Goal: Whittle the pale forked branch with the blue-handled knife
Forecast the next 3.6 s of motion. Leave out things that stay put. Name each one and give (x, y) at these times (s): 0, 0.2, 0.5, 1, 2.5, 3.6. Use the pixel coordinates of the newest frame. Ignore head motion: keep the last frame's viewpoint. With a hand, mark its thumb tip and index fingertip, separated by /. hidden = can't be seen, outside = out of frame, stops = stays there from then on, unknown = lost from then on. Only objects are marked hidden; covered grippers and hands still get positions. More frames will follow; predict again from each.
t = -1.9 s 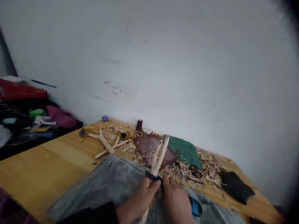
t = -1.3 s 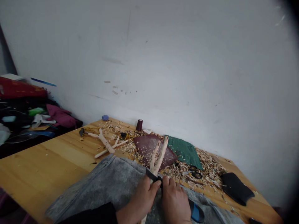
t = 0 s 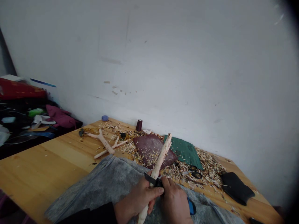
left hand: (163, 190)/(161, 184) (162, 190)/(161, 188) (162, 188)/(162, 191) (162, 183)/(154, 198) (164, 191)/(160, 184) (162, 190)/(160, 190)

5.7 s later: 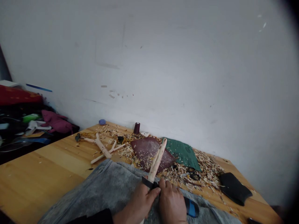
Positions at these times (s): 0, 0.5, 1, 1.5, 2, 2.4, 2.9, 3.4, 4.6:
pale forked branch: (151, 177) (151, 177) (152, 173) (148, 176) (146, 175) (145, 173) (146, 172) stops
blue-handled knife: (157, 186) (156, 187) (158, 181) (172, 175) (169, 175) (166, 179) (160, 185) stops
left hand: (162, 188)/(159, 191) (159, 187)/(156, 196) (159, 180)/(156, 186) (147, 174)/(151, 174) (147, 171)/(150, 182) (147, 179)/(149, 179) (146, 188)/(148, 180) (156, 182)/(154, 175) (155, 183)/(154, 173)
right hand: (167, 189)/(162, 188) (166, 188)/(161, 188) (167, 183)/(162, 180) (164, 166)/(164, 174) (163, 173)/(162, 185) (159, 179)/(158, 175) (166, 188)/(158, 182) (167, 187)/(160, 181) (164, 188)/(159, 184)

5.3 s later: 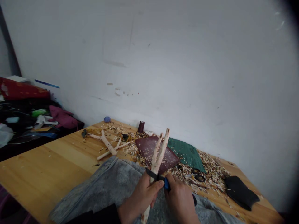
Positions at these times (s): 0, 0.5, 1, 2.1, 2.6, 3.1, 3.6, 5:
blue-handled knife: (166, 183) (166, 184) (166, 183) (166, 183) (166, 184) (165, 184) (161, 183) (184, 184)
left hand: (162, 181)/(159, 182) (163, 182)/(161, 179) (161, 179)/(157, 183) (162, 179)/(158, 183) (162, 182)/(159, 182) (160, 179)/(158, 183) (163, 183)/(160, 181) (154, 184)/(160, 181)
right hand: (170, 185)/(166, 183) (170, 186)/(166, 184) (171, 185)/(166, 182) (172, 185)/(166, 181) (171, 187)/(165, 184) (172, 186)/(166, 181) (164, 185)/(158, 174) (188, 179)/(183, 171)

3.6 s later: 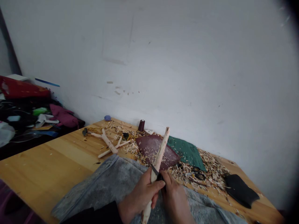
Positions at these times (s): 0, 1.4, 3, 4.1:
blue-handled knife: (162, 180) (185, 182) (166, 183) (166, 184)
left hand: (164, 181)/(160, 179) (155, 182)/(160, 179) (164, 184)/(161, 176) (162, 182)/(162, 172)
right hand: (164, 183)/(158, 172) (188, 177)/(183, 169) (167, 185)/(164, 184) (168, 186)/(165, 183)

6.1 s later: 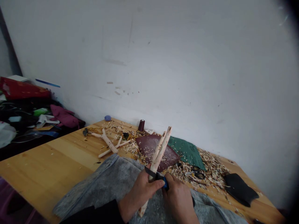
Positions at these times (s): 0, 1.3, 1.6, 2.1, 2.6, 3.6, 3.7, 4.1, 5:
right hand: (167, 186)/(164, 183) (170, 184)/(165, 182) (168, 185)/(164, 182) (171, 184)/(166, 182) (173, 184)/(167, 181) (172, 183)/(166, 182) (173, 183)/(167, 181) (169, 185)/(164, 184) (173, 184)/(167, 180)

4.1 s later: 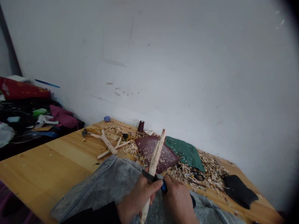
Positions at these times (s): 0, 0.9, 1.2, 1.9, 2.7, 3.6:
blue-handled knife: (164, 186) (164, 184) (163, 184) (173, 178) (166, 183) (164, 183)
left hand: (163, 181)/(158, 180) (161, 180)/(156, 185) (160, 179)/(155, 184) (152, 166)/(156, 175) (152, 184)/(155, 177) (163, 178)/(156, 187)
right hand: (169, 187)/(164, 185) (172, 186)/(166, 182) (172, 185)/(166, 183) (165, 174)/(164, 176) (164, 182)/(161, 178) (172, 185)/(165, 181)

